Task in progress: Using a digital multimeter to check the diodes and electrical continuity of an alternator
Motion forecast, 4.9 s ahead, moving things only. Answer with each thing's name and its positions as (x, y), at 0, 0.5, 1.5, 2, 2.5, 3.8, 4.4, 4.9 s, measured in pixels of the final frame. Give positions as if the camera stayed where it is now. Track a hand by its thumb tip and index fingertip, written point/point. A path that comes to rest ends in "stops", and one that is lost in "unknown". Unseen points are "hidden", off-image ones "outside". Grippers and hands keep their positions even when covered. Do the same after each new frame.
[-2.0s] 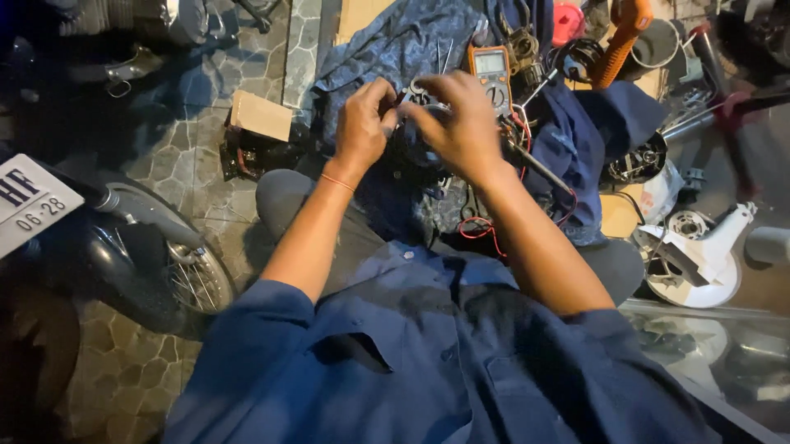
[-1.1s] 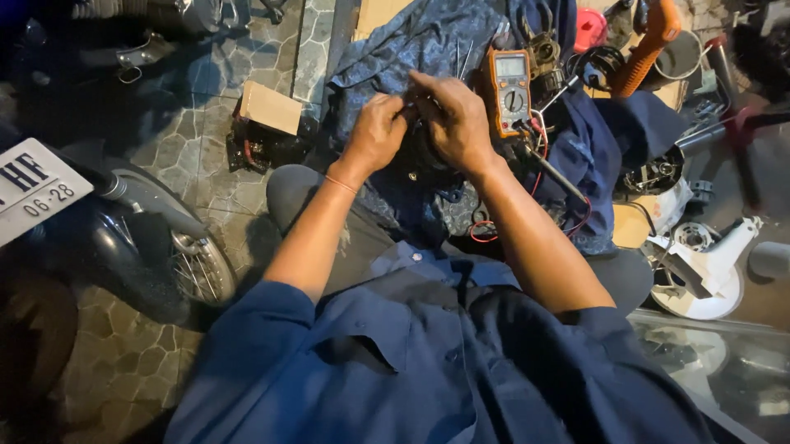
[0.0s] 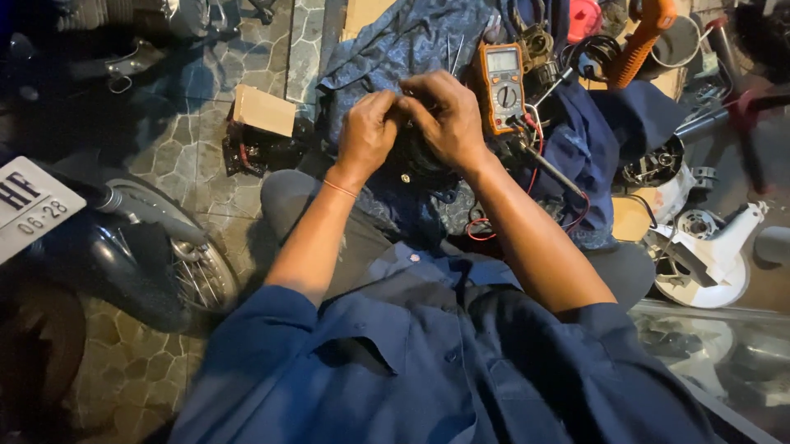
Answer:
left hand: (390, 114)/(391, 115) (385, 120)/(387, 121) (393, 115)/(393, 112) (396, 120)/(411, 81) (396, 114)/(405, 87) (399, 117)/(405, 83) (392, 119)/(399, 109) (394, 112)/(392, 112)

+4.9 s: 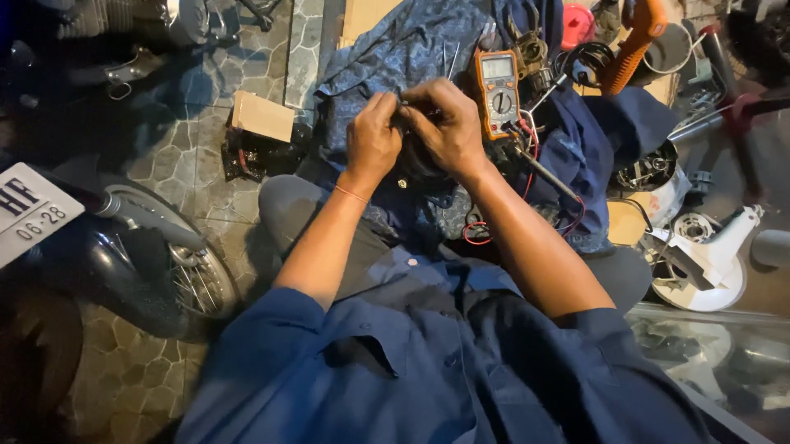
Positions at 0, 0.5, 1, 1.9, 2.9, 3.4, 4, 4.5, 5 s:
alternator with pulley: (416, 149) (415, 148) (417, 149) (416, 148) (433, 147) stops
left hand: (390, 119)/(388, 119) (384, 128)/(384, 119) (398, 121)/(402, 102) (390, 128)/(392, 127) (409, 110)/(394, 114) (447, 69)/(441, 70) (462, 96)/(471, 89) (456, 93)/(450, 76) (460, 97)/(451, 83)
right hand: (403, 107)/(407, 98) (407, 105)/(403, 89) (405, 105)/(406, 86) (407, 103)/(399, 88) (565, 86)/(585, 59) (480, 120)/(516, 103) (512, 101)/(491, 91) (523, 100)/(508, 86) (470, 114)/(529, 95)

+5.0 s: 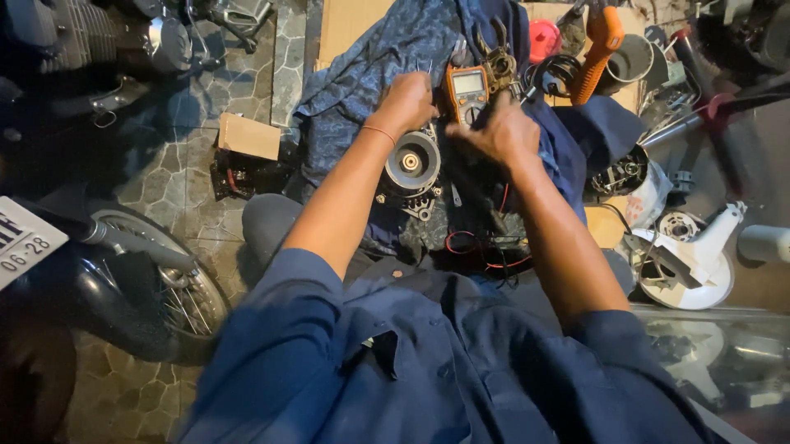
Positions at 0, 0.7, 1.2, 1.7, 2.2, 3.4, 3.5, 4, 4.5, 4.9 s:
orange digital multimeter: (468, 99) (498, 80) (520, 66) (512, 79) stops
black cylindrical driver tool: (474, 194) (474, 194) (474, 194) (474, 194) (465, 189) (535, 171) (536, 165) (507, 160) (500, 163) (484, 171)
left hand: (437, 111)/(428, 98) (423, 104)/(425, 100) (446, 111)/(453, 105) (487, 108)/(488, 110) (438, 243)/(439, 221) (451, 188)/(451, 179) (448, 188)/(451, 181) (412, 179)/(452, 178) (426, 186)/(446, 174) (434, 178)/(459, 169)
right hand: (447, 128)/(503, 108) (550, 37)/(561, 40) (497, 105)/(546, 85) (536, 110)/(533, 97) (463, 169)/(470, 158) (593, 135)/(574, 114) (587, 132)/(571, 113) (531, 142)/(533, 119) (521, 144)/(525, 122) (489, 164)/(503, 141)

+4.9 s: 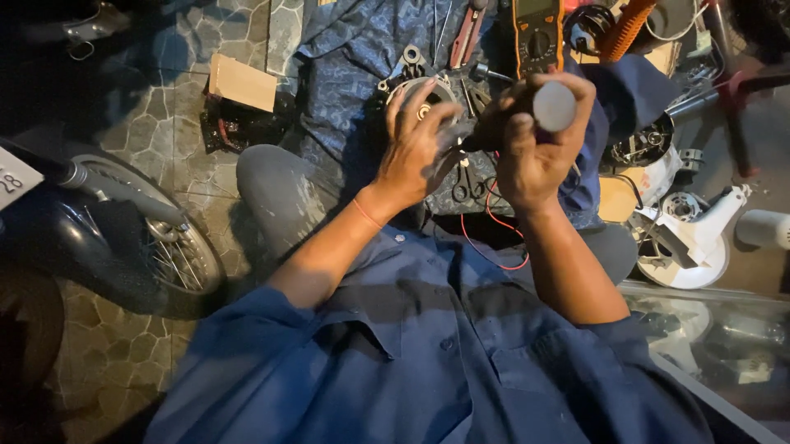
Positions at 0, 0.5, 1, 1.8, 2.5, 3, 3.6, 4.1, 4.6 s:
black cylindrical driver tool: (512, 123) (515, 136) (507, 138) (524, 158) (502, 161) (501, 139) (558, 127) (481, 146) (472, 166)
left hand: (447, 135)/(475, 127) (435, 175)/(375, 94) (441, 172)/(375, 89) (448, 158)/(381, 85) (447, 160)/(381, 91) (456, 167)/(404, 110) (464, 157)/(458, 151) (463, 155)/(454, 150) (467, 156)/(455, 146)
right hand: (522, 114)/(538, 88) (535, 128)/(525, 122) (517, 144)/(515, 126) (561, 203)/(521, 165) (536, 157)/(512, 145) (541, 161)/(488, 137) (565, 149)/(602, 127) (499, 166)/(501, 164) (480, 153)/(473, 138)

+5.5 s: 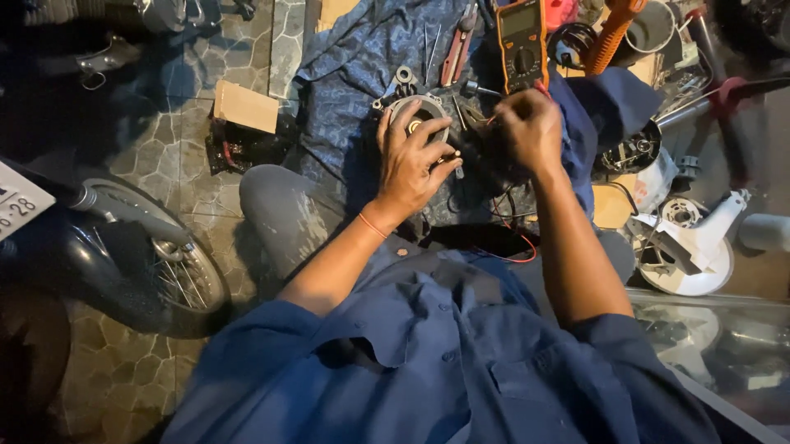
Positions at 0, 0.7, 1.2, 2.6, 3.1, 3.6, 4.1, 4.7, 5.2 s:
left hand: (464, 159)/(451, 151) (455, 166)/(449, 160) (441, 168)/(448, 164) (460, 166)/(448, 162) (447, 174)/(459, 152) (452, 159)/(448, 163) (459, 167)/(453, 154) (442, 163)/(441, 169) (441, 169)/(450, 161)
right hand: (495, 111)/(499, 107) (449, 168)/(458, 162) (452, 169)/(449, 157) (479, 160)/(475, 140) (455, 166)/(452, 163) (469, 163)/(468, 164) (465, 172)/(456, 165) (463, 162)/(463, 163) (467, 164)/(463, 161)

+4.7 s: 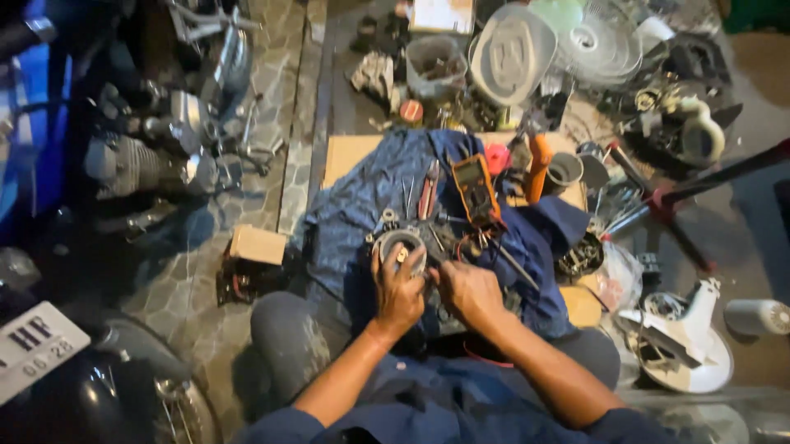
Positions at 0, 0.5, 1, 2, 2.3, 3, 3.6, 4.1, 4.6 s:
right hand: (443, 275)/(443, 276) (446, 277)/(443, 275) (442, 278)/(441, 274) (438, 274)/(439, 272) (432, 287)/(442, 275) (442, 280)/(440, 277) (444, 277)/(440, 276) (446, 284)/(441, 282) (435, 283)/(439, 282)

